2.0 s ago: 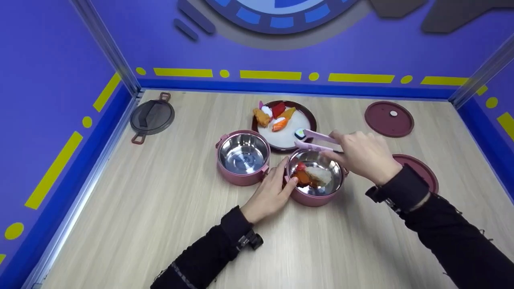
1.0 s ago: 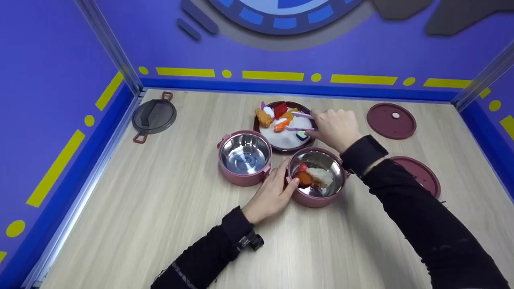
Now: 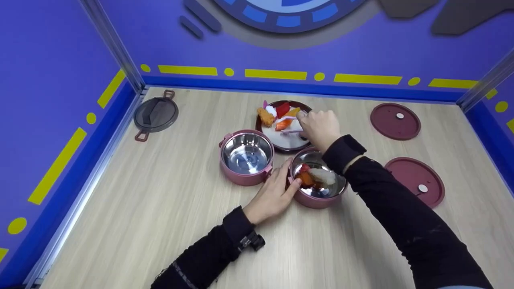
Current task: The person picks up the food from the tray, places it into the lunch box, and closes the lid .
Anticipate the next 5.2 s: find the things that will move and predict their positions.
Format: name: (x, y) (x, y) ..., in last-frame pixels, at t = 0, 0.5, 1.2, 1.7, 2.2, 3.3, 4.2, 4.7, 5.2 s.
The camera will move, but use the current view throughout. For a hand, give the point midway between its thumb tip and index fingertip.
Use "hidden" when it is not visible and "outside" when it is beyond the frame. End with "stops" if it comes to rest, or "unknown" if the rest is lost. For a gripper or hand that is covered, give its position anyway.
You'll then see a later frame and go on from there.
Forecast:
pink tongs: (292, 125) (289, 123) (289, 123) (294, 126) (298, 123) (324, 120) (340, 141) (340, 159) (337, 177)
orange and white sushi piece: (284, 124) (284, 123) (286, 123) (286, 124) (289, 124) (307, 120) (321, 143) (321, 165) (319, 185)
right hand: (305, 131) (302, 127) (306, 129) (308, 133) (311, 133) (331, 129) (350, 149) (349, 168) (345, 185)

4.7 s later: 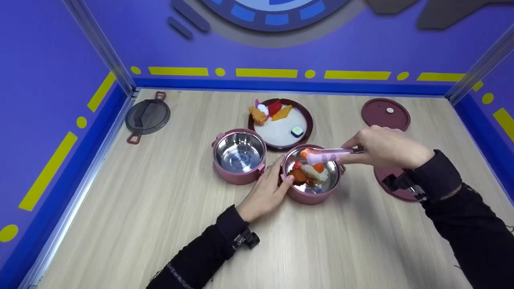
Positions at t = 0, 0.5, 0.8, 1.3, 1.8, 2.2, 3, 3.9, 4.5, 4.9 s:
pink tongs: (331, 155) (329, 173) (326, 178) (323, 181) (323, 181) (324, 181) (324, 181) (324, 175) (325, 159) (318, 137)
orange and white sushi piece: (312, 161) (311, 181) (310, 186) stops
right hand: (340, 163) (336, 180) (336, 185) (334, 187) (334, 187) (333, 187) (334, 188) (335, 182) (330, 165) (324, 143)

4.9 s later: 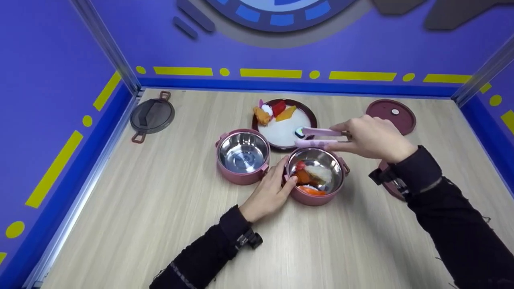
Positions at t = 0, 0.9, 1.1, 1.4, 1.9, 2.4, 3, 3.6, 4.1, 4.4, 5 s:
pink tongs: (322, 138) (306, 108) (305, 108) (306, 107) (306, 107) (307, 114) (312, 126) (312, 129) stops
right hand: (329, 145) (315, 120) (313, 121) (315, 119) (312, 117) (314, 123) (320, 136) (321, 140) stops

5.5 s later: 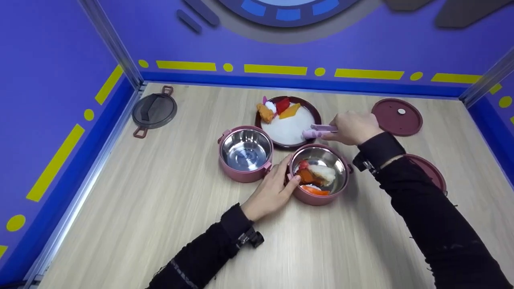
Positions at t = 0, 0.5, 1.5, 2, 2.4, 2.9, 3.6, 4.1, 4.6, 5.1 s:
pink tongs: (321, 131) (321, 129) (327, 125) (333, 134) (341, 154) (346, 176) (347, 181) (347, 179) (340, 177) (334, 174)
maki sushi roll: (309, 132) (308, 130) (310, 124) (315, 133) (321, 152) (326, 177) (327, 185) stops
right hand: (331, 142) (330, 140) (333, 133) (338, 141) (347, 159) (350, 181) (349, 190) (351, 185) (346, 184) (343, 178)

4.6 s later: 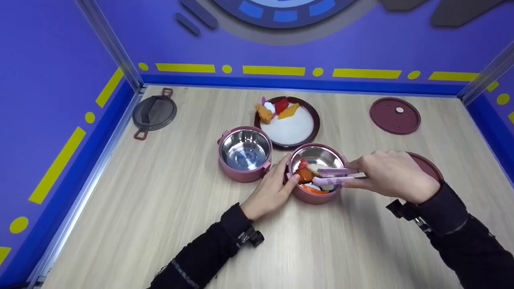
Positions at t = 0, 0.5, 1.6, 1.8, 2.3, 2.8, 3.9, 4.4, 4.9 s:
pink tongs: (339, 176) (332, 172) (328, 164) (328, 161) (325, 150) (322, 141) (300, 119) (290, 111) (278, 113)
left hand: (297, 167) (297, 167) (281, 155) (264, 145) (232, 134) (226, 137) (225, 142) stops
right hand: (345, 182) (342, 177) (338, 170) (336, 167) (335, 157) (330, 151) (309, 131) (298, 123) (288, 124)

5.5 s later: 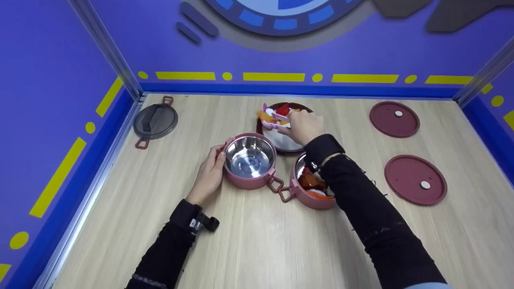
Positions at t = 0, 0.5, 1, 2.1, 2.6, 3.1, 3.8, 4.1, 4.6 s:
pink tongs: (278, 121) (278, 122) (282, 120) (294, 115) (295, 116) (288, 125) (274, 150) (269, 156) (260, 163)
golden fried chicken piece: (266, 118) (267, 117) (271, 115) (276, 107) (273, 107) (267, 117) (252, 144) (248, 153) (241, 161)
right hand: (288, 131) (289, 131) (294, 131) (304, 127) (304, 128) (297, 134) (284, 156) (279, 163) (272, 170)

